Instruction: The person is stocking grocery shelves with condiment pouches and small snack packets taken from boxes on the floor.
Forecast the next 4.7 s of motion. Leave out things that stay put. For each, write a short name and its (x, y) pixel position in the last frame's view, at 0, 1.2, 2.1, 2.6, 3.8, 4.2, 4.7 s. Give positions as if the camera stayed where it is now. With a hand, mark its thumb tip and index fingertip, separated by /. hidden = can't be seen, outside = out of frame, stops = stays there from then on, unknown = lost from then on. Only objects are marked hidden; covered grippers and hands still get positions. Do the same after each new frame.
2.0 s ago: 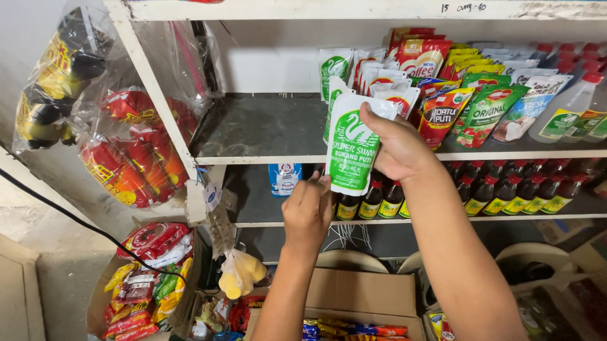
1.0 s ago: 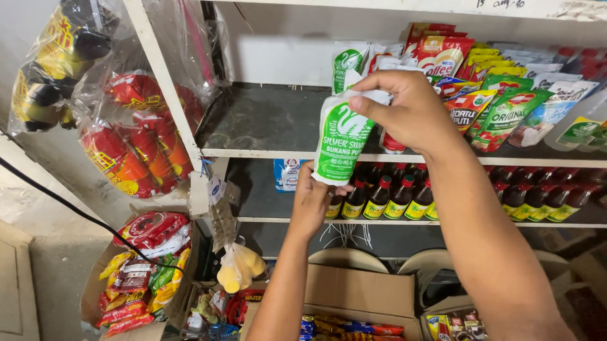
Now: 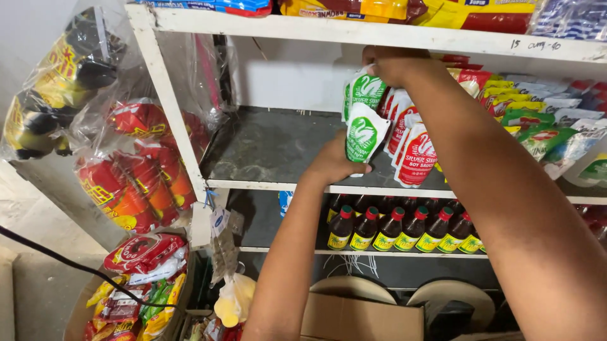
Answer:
green Silver Swan vinegar pouch: (367, 91) (363, 115) hidden hidden hidden hidden hidden
green Silver Swan vinegar pouch: (363, 135) (338, 124) (371, 120) (368, 120) hidden hidden hidden
left hand: (369, 171)/(355, 133) (348, 156)/(322, 133) (351, 163)/(333, 134) (354, 162)/(334, 135) outside outside outside
right hand: (366, 72)/(366, 66) (338, 87)/(348, 83) (364, 97)/(367, 94) (359, 95)/(365, 90) outside outside outside

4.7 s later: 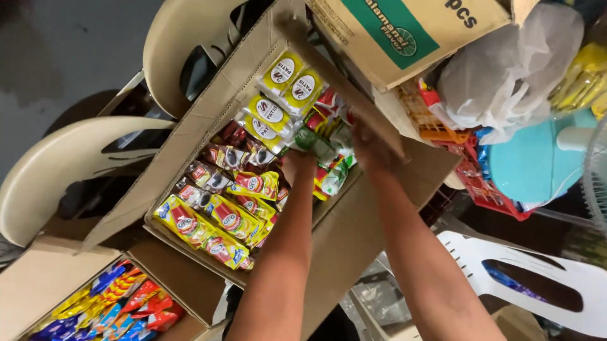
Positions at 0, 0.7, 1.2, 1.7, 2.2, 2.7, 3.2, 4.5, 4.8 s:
green Silver Swan vinegar pouch: (313, 144) (301, 146) (186, 300) outside hidden hidden hidden hidden hidden
green Silver Swan vinegar pouch: (336, 174) (337, 168) (246, 260) outside outside hidden hidden hidden hidden
left hand: (316, 146)/(305, 155) (299, 153)/(298, 157) (186, 315)/(186, 274) outside unknown
right hand: (362, 121)/(363, 117) (365, 147)/(365, 147) (282, 261)/(257, 250) outside outside unknown

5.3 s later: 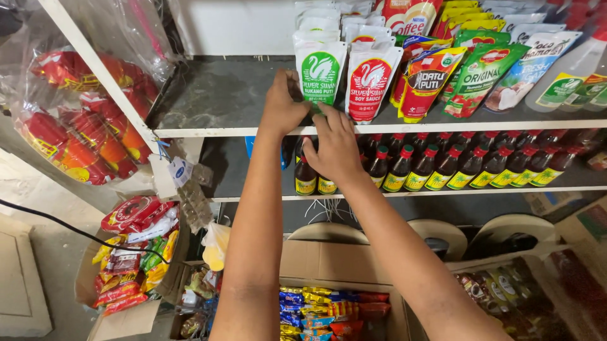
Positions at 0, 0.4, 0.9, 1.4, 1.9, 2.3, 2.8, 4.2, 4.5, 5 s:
green Silver Swan vinegar pouch: outside outside outside outside outside outside (606, 331) (453, 238) (371, 111) (304, 87)
left hand: (308, 103)/(297, 80) (307, 99)/(290, 74) (344, 186)/(334, 180) (474, 320)/(471, 301) outside outside outside (401, 259)/(398, 257) (330, 156)/(328, 117) (307, 105)/(288, 99)
right hand: (307, 140)/(315, 117) (310, 144)/(315, 120) (351, 218)/(358, 198) (472, 337)/(471, 334) outside outside (577, 324)/(550, 319) (450, 225)/(437, 205) (360, 102)/(360, 70) (309, 78)/(310, 52)

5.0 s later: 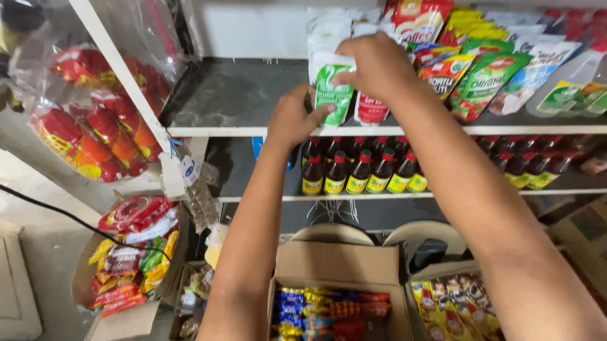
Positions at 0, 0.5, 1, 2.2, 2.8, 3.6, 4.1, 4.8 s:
left hand: (332, 108)/(313, 102) (335, 117)/(314, 93) (337, 125)/(310, 88) (342, 118)/(309, 75) (338, 120)/(314, 79) (428, 118)/(436, 96) (423, 118)/(424, 101) (428, 124)/(428, 111)
right hand: (337, 83)/(339, 58) (332, 69)/(334, 52) (331, 64)/(336, 48) (340, 146)/(345, 114) (408, 127)/(426, 109) (427, 115)/(439, 110) (434, 118)/(434, 113) (435, 125)/(438, 110)

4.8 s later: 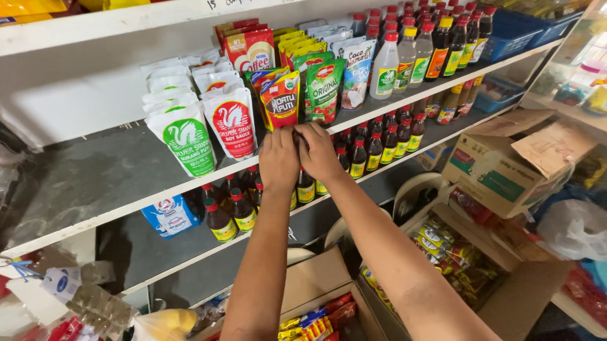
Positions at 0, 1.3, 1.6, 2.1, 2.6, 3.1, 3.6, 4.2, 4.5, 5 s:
red Silver Swan soy sauce pouch: hidden hidden hidden hidden (501, 263) (501, 263) (495, 262) (491, 262) (485, 263) (455, 302)
left hand: (295, 140)/(289, 130) (269, 162)/(266, 165) (450, 261)/(434, 247) (474, 312)/(461, 302) (510, 290)/(496, 282) (509, 264)/(493, 260) (497, 254)/(489, 256) (502, 249)/(495, 250) (486, 258)/(489, 265) (451, 299)/(459, 308)
right hand: (300, 140)/(296, 126) (450, 302)/(442, 289) (467, 303)/(468, 284) (496, 309)/(492, 294) (545, 275)/(539, 253) (523, 262)/(519, 248) (514, 261)/(512, 256) (507, 258)/(496, 262) (521, 272)/(502, 262) (501, 336)/(481, 322)

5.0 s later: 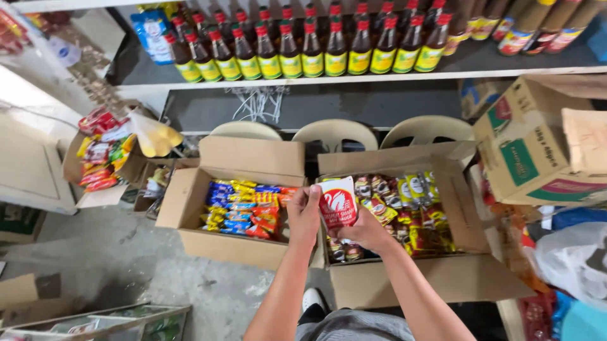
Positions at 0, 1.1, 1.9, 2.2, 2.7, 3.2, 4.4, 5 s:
red Silver Swan soy sauce pouch: (337, 204) (264, 158) (182, 29) outside outside outside (493, 51) (482, 36)
left hand: (314, 187)/(319, 199) (239, 147)/(247, 150) (132, 29)/(134, 18) outside outside (194, 3)/outside (497, 55)/(498, 30) (492, 59)/(476, 33)
right hand: (338, 236)/(333, 220) (259, 170)/(264, 152) (161, 40)/(171, 24) outside outside outside (499, 52)/(511, 40) (484, 44)/(497, 39)

